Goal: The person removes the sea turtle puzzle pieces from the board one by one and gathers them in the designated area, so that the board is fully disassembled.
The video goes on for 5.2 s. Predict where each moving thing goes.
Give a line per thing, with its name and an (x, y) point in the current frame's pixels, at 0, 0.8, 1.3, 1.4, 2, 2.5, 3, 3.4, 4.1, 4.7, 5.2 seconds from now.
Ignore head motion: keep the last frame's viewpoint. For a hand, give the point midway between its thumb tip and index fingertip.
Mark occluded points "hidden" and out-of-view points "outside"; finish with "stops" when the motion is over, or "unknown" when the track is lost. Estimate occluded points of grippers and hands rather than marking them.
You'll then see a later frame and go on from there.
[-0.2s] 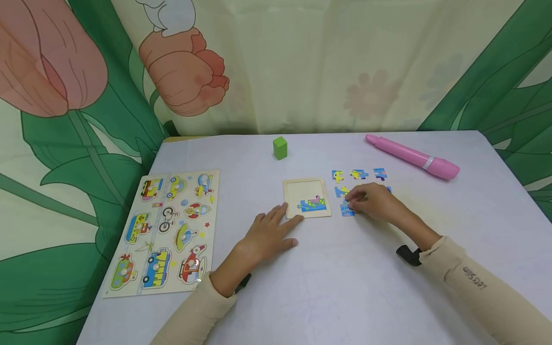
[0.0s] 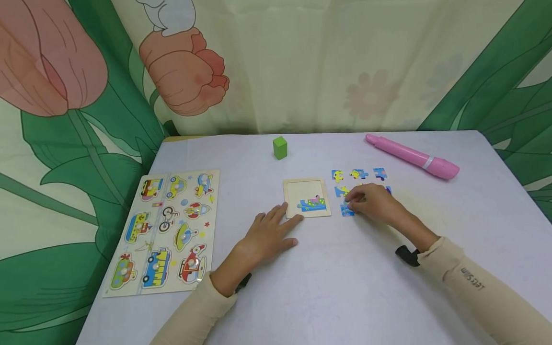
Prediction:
blue and green jigsaw piece: (307, 205) (306, 204) (305, 206) (306, 205) (308, 203) (354, 204) (369, 208) (368, 209) (364, 206) hidden hidden
right hand: (351, 205) (312, 202) (307, 207) (307, 207) (311, 205) (352, 209) (372, 211) (371, 212) (358, 207) (319, 203) (320, 205)

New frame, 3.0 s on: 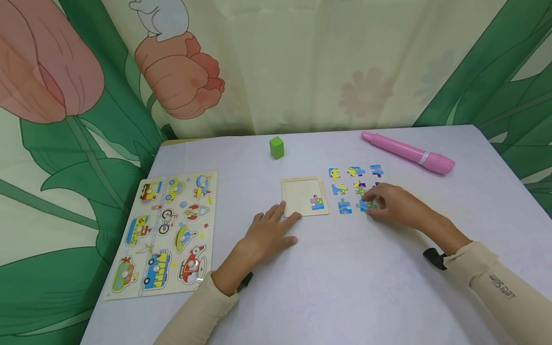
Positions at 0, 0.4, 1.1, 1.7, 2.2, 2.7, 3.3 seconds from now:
right hand: (369, 208) (368, 209) (356, 204) (316, 201) stops

